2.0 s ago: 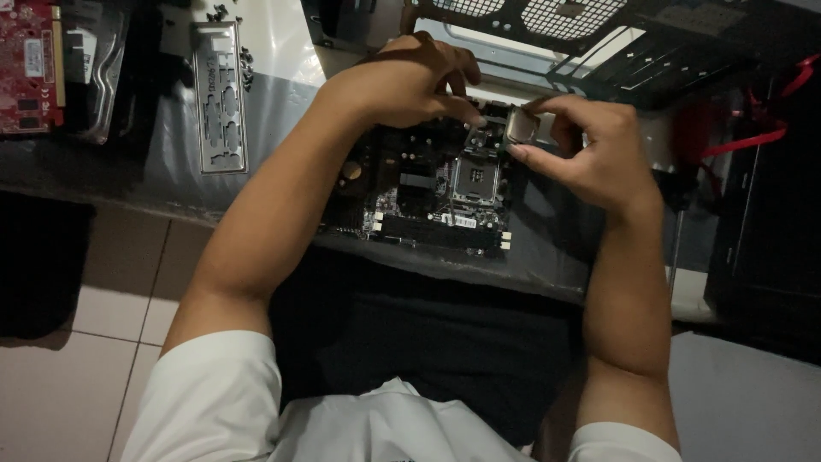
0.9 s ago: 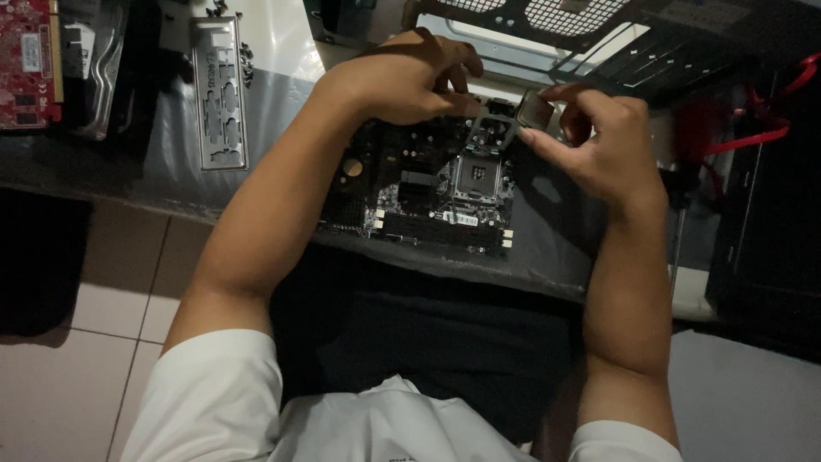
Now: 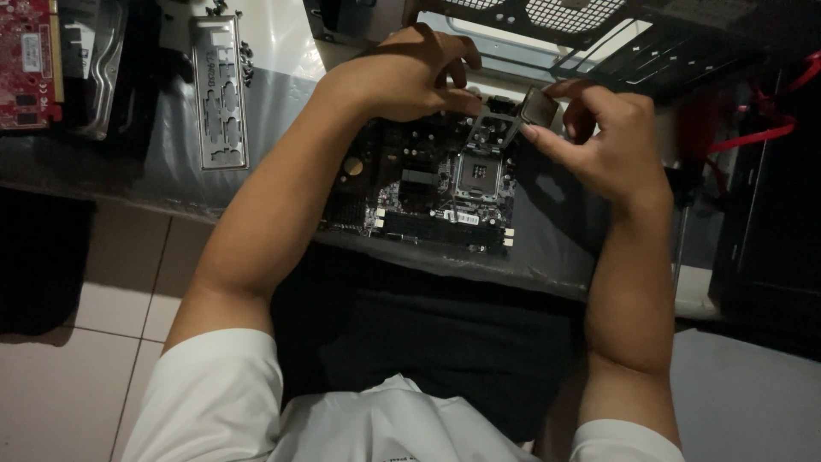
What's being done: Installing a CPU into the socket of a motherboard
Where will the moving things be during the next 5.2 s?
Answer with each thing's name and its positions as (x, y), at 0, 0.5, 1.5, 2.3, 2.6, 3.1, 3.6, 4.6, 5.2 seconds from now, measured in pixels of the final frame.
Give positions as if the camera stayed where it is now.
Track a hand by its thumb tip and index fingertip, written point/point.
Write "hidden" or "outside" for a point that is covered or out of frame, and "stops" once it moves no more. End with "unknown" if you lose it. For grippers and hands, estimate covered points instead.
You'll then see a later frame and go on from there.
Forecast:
square silver CPU: (539, 109) (538, 108) (498, 122) (498, 121) (497, 121) (506, 114) stops
left hand: (477, 109)/(469, 70) (486, 116)/(483, 71) (493, 110)/(488, 109) (495, 111)/(484, 110) (496, 110)/(485, 107) (489, 94)/(490, 86) (492, 97)/(491, 90) (471, 118)/(483, 109) (471, 119)/(481, 107)
right hand: (531, 130)/(548, 97) (528, 132)/(546, 94) (491, 141)/(509, 98) (491, 140)/(512, 97) (495, 139)/(513, 98) (502, 138)/(520, 99) (505, 140)/(522, 96) stops

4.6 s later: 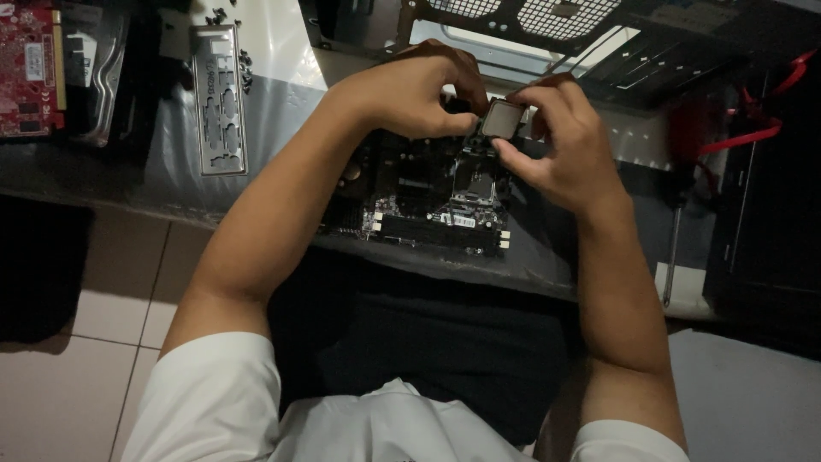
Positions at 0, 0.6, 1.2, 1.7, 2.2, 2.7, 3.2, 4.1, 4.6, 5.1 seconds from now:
square silver CPU: (502, 119) (504, 117) (501, 122) (499, 126) (496, 150) (484, 171) (477, 175) stops
left hand: (465, 122)/(476, 113) (465, 123)/(474, 111) (465, 121)/(475, 97) (462, 122)/(466, 88) (464, 124)/(457, 73) stops
right hand: (501, 142)/(516, 99) (502, 144)/(519, 99) (499, 147)/(515, 103) (501, 151)/(514, 106) (500, 178)/(502, 133) (490, 196)/(487, 155) (482, 200)/(482, 163) stops

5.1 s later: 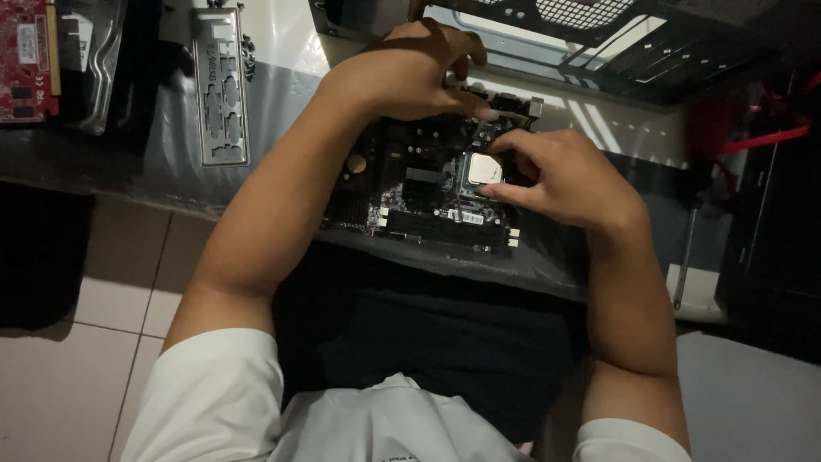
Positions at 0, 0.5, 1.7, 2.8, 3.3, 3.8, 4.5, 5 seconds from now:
left hand: (484, 119)/(474, 61) (473, 146)/(479, 73) (466, 160)/(480, 74) (460, 158)/(482, 74) (486, 142)/(479, 70) (498, 119)/(481, 70) stops
right hand: (491, 194)/(494, 154) (490, 195)/(492, 154) (487, 193)/(490, 154) (489, 194)/(491, 153) (512, 158)/(508, 142) (512, 160)/(540, 165) (482, 176)/(542, 181) (483, 172)/(541, 177)

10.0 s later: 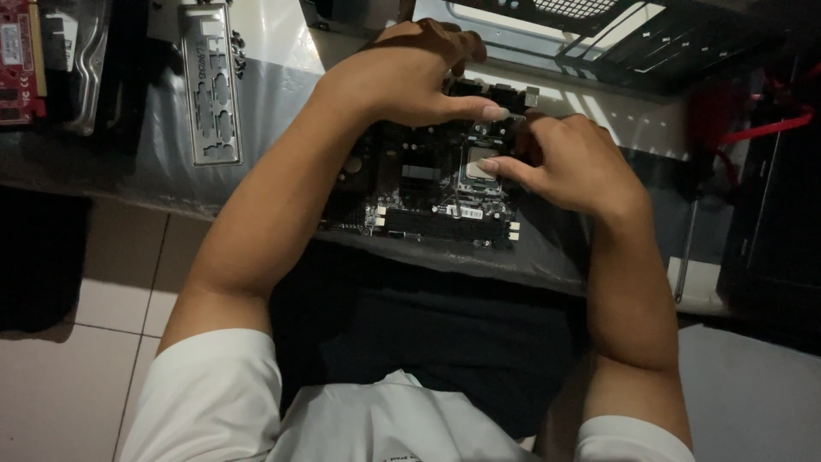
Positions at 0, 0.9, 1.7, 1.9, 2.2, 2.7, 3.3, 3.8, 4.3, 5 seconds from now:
metal CPU socket load plate: (491, 131) (491, 131) (485, 153) (483, 162) stops
left hand: (497, 114)/(473, 59) (497, 118)/(473, 59) (485, 115)/(471, 56) (478, 121)/(473, 56) (479, 122)/(472, 57) (478, 121)/(472, 54) (475, 127)/(470, 58) (478, 123)/(471, 52) stops
right hand: (484, 170)/(532, 162) (496, 153)/(535, 144) (500, 174)/(504, 161) (495, 188)/(498, 176) (492, 193)/(499, 181) (495, 184)/(499, 175) (493, 178)/(518, 160) (490, 177)/(517, 163) (487, 185)/(517, 161) (487, 184)/(518, 161)

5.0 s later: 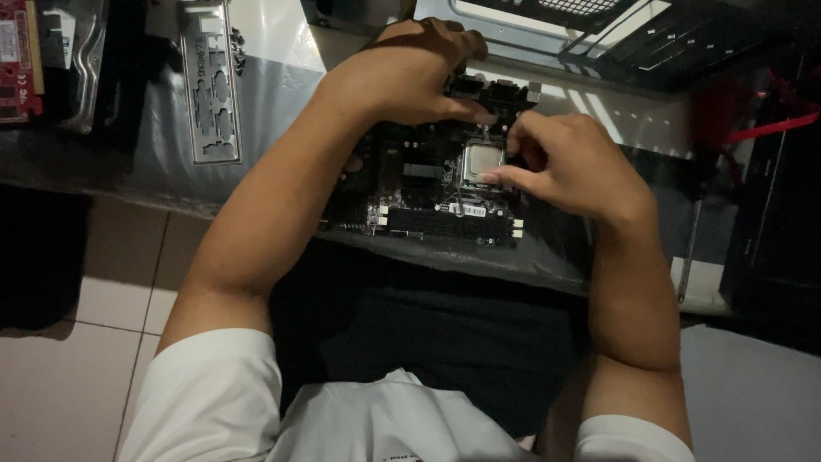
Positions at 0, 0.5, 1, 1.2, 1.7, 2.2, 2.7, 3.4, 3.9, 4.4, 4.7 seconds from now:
left hand: (480, 118)/(475, 51) (484, 117)/(474, 52) (488, 113)/(474, 49) (488, 113)/(474, 49) (486, 111)/(474, 47) (493, 132)/(479, 55) (469, 163)/(484, 57) (479, 123)/(459, 59) (476, 116)/(451, 54) (476, 128)/(442, 72) (479, 114)/(436, 84)
right hand: (489, 183)/(520, 160) (472, 217)/(481, 182) (477, 184)/(472, 173) (478, 178)/(473, 168) (480, 168)/(476, 155) (492, 152)/(495, 145) (512, 137)/(519, 135) (494, 169)/(545, 172) (505, 237)/(535, 178) (500, 186)/(545, 195) (498, 175)/(537, 180)

